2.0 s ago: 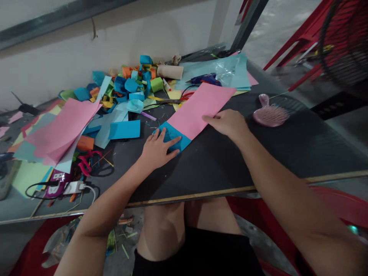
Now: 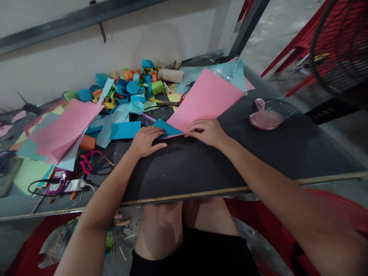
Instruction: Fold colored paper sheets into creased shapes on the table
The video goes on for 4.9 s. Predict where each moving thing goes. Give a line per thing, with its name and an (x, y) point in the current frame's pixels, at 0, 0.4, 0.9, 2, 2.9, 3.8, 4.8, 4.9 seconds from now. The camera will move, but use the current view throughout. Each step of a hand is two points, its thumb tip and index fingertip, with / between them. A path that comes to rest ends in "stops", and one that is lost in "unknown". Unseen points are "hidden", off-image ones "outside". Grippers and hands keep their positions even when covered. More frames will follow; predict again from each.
long pink paper sheet: (204, 102) (203, 102) (193, 105) (163, 106) (173, 114) (172, 114) (180, 109) (179, 107)
small folded blue paper: (167, 130) (164, 127) (157, 113) (140, 112) stops
left hand: (168, 144)/(166, 133) (155, 138)/(156, 129) (158, 138)/(154, 123) (133, 122)/(133, 110) (158, 133)/(163, 131) (154, 130)/(156, 133) stops
right hand: (183, 134)/(186, 137) (187, 132)/(187, 135) (191, 121)/(191, 122) (182, 110)/(181, 111) (169, 128)/(168, 131) (173, 123)/(171, 127) (166, 129)/(168, 133) (166, 129)/(167, 133)

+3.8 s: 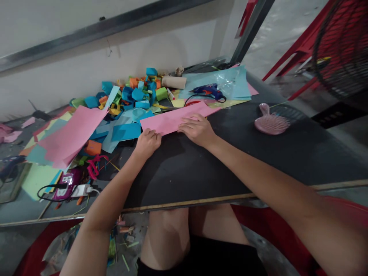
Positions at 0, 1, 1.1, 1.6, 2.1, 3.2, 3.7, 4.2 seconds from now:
long pink paper sheet: (177, 119) (185, 114) (184, 112) (179, 117) (181, 118) (167, 114) (168, 114) (170, 110)
left hand: (160, 135)/(161, 138) (160, 136)/(163, 135) (161, 137)/(163, 137) (165, 139)/(169, 136) (162, 136)/(166, 133) (155, 134)/(159, 132) (152, 133)/(158, 129) (150, 130)/(157, 126)
right hand: (178, 128)/(176, 132) (172, 134)/(173, 137) (171, 134)/(172, 137) (174, 134)/(175, 137) (180, 129)/(174, 128) (191, 112)/(182, 112) (198, 111)/(186, 106) (196, 110)/(186, 106)

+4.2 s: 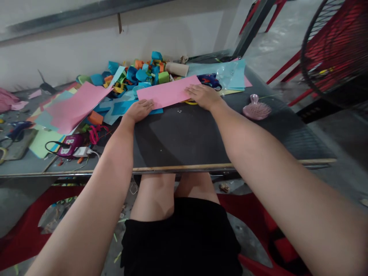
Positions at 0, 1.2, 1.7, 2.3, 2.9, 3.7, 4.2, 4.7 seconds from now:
long pink paper sheet: (168, 93) (164, 106) (165, 109) (165, 108) (168, 106) (162, 114) (165, 110) (166, 108)
left hand: (148, 110)/(155, 108) (144, 117)/(144, 118) (141, 119)/(144, 120) (143, 118)/(145, 119) (141, 117)/(143, 115) (151, 121)/(151, 122) (144, 118)/(147, 119) (150, 120)/(149, 120)
right hand: (192, 96)/(183, 92) (191, 111)/(188, 111) (191, 112)/(189, 114) (192, 113)/(189, 110) (194, 110)/(192, 110) (175, 119)/(176, 123) (185, 113)/(182, 115) (188, 112)/(185, 113)

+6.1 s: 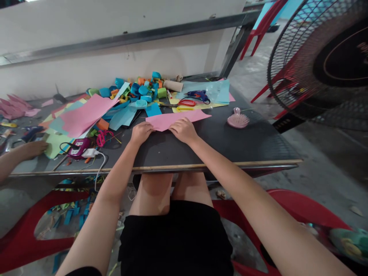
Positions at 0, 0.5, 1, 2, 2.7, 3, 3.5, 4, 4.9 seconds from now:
long pink paper sheet: (174, 119) (179, 111) (175, 112) (181, 109) (177, 103) (180, 103) (168, 116) (165, 119) (164, 120)
left hand: (154, 129)/(155, 130) (151, 126)/(155, 124) (153, 127)/(158, 125) (157, 129)/(158, 130) (156, 128)/(158, 127) (151, 125)/(153, 125) (140, 121)/(144, 122) (135, 118)/(136, 120) (139, 119)/(138, 120)
right hand: (168, 128)/(168, 130) (169, 126)/(168, 126) (176, 125)/(171, 124) (166, 129)/(163, 128) (169, 123)/(167, 126) (177, 119)/(174, 122) (186, 114)/(183, 116) (196, 108)/(194, 109) (188, 111)/(189, 115)

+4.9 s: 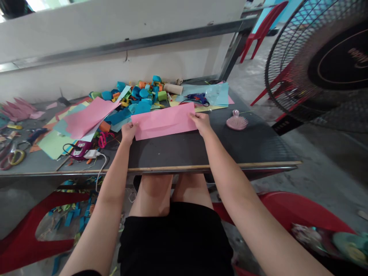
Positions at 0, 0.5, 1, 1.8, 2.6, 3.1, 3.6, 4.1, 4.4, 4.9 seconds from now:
long pink paper sheet: (164, 122) (164, 123) (170, 123) (170, 162) (168, 121) (179, 113) (165, 120) (173, 107) (175, 110) (177, 115)
left hand: (140, 121)/(139, 122) (138, 120)/(137, 122) (141, 123)/(141, 124) (157, 126)/(158, 126) (157, 133)/(162, 128) (153, 131)/(156, 128) (153, 133)/(159, 130) (151, 131)/(157, 129) (151, 131)/(156, 128) (145, 127)/(149, 124)

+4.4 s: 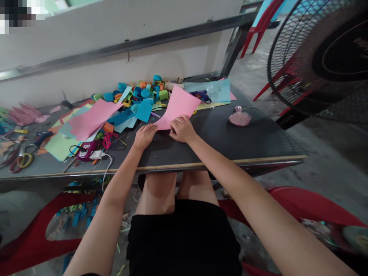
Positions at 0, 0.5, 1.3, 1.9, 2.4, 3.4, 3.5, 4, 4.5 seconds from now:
long pink paper sheet: (177, 108) (180, 113) (160, 117) (163, 126) (162, 121) (168, 119) stops
left hand: (154, 130)/(159, 127) (148, 126)/(151, 123) (133, 122)/(137, 119) (136, 123)/(138, 120) unknown
right hand: (172, 129)/(171, 129) (170, 126)/(172, 129) (185, 116)/(184, 118) (174, 136)/(173, 117) (176, 130)/(175, 125) (197, 108)/(195, 111) stops

